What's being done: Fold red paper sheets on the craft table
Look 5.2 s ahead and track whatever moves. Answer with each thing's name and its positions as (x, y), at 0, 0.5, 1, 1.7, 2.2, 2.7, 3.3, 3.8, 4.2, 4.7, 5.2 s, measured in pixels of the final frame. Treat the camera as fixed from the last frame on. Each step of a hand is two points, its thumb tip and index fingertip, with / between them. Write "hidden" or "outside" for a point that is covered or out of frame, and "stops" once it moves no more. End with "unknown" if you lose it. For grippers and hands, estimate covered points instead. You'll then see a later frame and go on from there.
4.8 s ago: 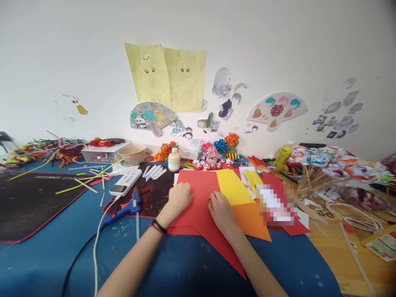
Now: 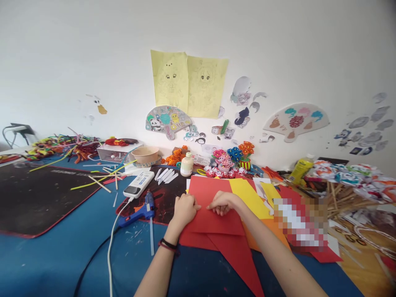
large red paper sheet: (220, 229) (220, 230) (222, 230) (222, 228) (221, 228) (222, 228) (228, 234) (223, 210) (217, 231) (218, 227) (220, 221)
left hand: (199, 206)/(195, 206) (199, 205)/(195, 206) (199, 205)/(196, 207) (199, 205)/(196, 206) (199, 204)/(196, 206) (205, 208)/(205, 204) (225, 213)/(221, 217) (213, 182)/(208, 191) (202, 198)/(204, 188) (212, 194)/(212, 199) (213, 195)/(214, 202)
right hand: (205, 211)/(214, 213) (216, 211)/(225, 214) (229, 213)/(240, 216) (237, 208)/(247, 218) (229, 212)/(243, 222) (237, 211)/(247, 221) (246, 201)/(244, 211) (237, 210)/(233, 205) (234, 222)/(239, 217) (220, 203)/(219, 204) (222, 203)/(219, 204)

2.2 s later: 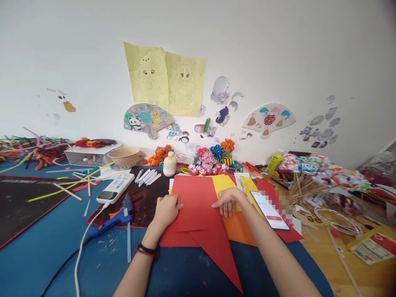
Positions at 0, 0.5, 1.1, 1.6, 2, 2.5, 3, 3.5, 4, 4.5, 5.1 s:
large red paper sheet: (203, 224) (203, 225) (208, 230) (202, 207) (197, 229) (197, 225) (197, 219) stops
left hand: (181, 204)/(178, 206) (187, 207)/(186, 203) (204, 210)/(201, 214) (191, 181)/(187, 190) (182, 198)/(184, 187) (192, 193)/(192, 197) (192, 194)/(193, 200) (195, 197)/(195, 201) (196, 196)/(196, 202) stops
right hand: (210, 209)/(223, 216) (218, 206)/(227, 215) (226, 196)/(224, 206) (215, 206)/(212, 201) (212, 217)/(218, 212) (199, 200)/(199, 202) (201, 201)/(199, 201) (198, 198)/(197, 203) (198, 197)/(200, 204) stops

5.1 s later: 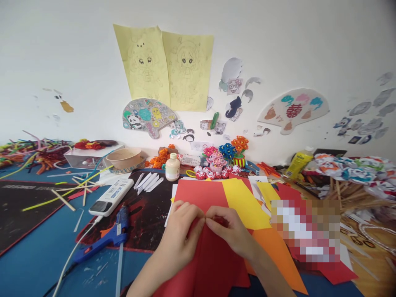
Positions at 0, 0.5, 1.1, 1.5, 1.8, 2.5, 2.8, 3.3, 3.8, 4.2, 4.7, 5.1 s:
large red paper sheet: (208, 258) (208, 258) (217, 252) (220, 254) (220, 254) (219, 253) (218, 252) (219, 245) (220, 244) (221, 243) (217, 238) (218, 237)
left hand: (202, 218)/(203, 228) (202, 217)/(203, 228) (186, 210)/(182, 217) (185, 212)/(182, 219) (186, 213)/(183, 219) (186, 211)/(182, 222) (188, 212)/(181, 225) (186, 212)/(181, 222) (185, 213)/(181, 223) (186, 211)/(180, 226) (186, 214)/(179, 225) (185, 215)/(179, 227)
right hand: (206, 219)/(209, 229) (206, 219)/(208, 228) (212, 204)/(211, 202) (212, 206)/(210, 194) unknown

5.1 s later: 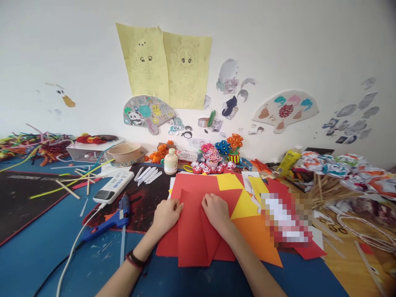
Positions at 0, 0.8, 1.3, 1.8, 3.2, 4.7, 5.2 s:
large red paper sheet: (210, 222) (208, 216) (208, 214) (206, 210) (206, 204) stops
left hand: (181, 203)/(176, 213) (182, 206)/(173, 215) (181, 207)/(174, 219) (182, 208)/(172, 218) (181, 218)/(171, 227) (183, 229)/(170, 236) (181, 231)/(168, 237)
right hand: (206, 198)/(207, 203) (208, 196)/(211, 205) (206, 201)/(207, 206) (206, 200)/(208, 209) (206, 224)/(208, 224) (207, 235)/(210, 227) (208, 234)/(210, 227)

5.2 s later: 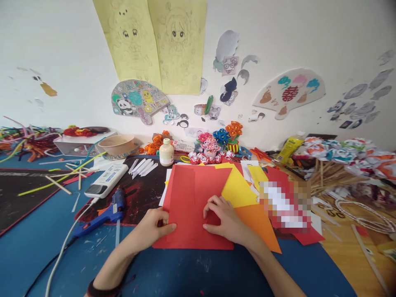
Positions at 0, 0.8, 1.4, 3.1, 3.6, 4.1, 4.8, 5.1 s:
large red paper sheet: (203, 196) (202, 197) (204, 195) (197, 187) (197, 186) (188, 193) (188, 171) (197, 180)
narrow red paper strip: (184, 202) (194, 202) (257, 201) (252, 199) stops
left hand: (178, 223)/(164, 230) (180, 216)/(171, 228) (213, 219)/(210, 200) (189, 201)/(186, 199) (190, 200)/(187, 199) (186, 202)/(182, 200) (160, 176)/(164, 178) (165, 181)/(169, 180)
right hand: (205, 225)/(207, 218) (205, 210)/(207, 220) (275, 203)/(275, 202) unknown

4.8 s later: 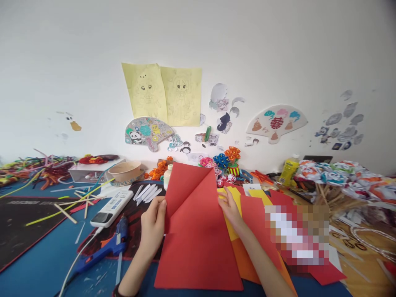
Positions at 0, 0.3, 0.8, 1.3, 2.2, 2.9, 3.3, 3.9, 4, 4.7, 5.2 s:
large red paper sheet: (192, 196) (200, 206) (200, 223) (200, 234) (192, 236) (193, 236) (195, 240) (199, 242) (200, 243) (200, 247) (196, 261)
left hand: (166, 202)/(169, 204) (171, 207)/(174, 206) (175, 206)/(170, 220) (182, 210)/(184, 218) (172, 219)/(173, 210) (172, 215)/(176, 213) (174, 215)/(175, 216) (176, 230)/(192, 207) (175, 234)/(194, 210) (178, 225)/(189, 203) (178, 230)/(195, 214)
right hand: (219, 196)/(222, 187) (234, 190)/(216, 191) (221, 196)/(217, 197) (216, 199)/(214, 204) (190, 240)/(183, 220) (199, 225)/(198, 209) (203, 220)/(207, 205) (214, 211)/(220, 196) (216, 212)/(222, 196) (215, 215)/(212, 208) (211, 226)/(199, 210)

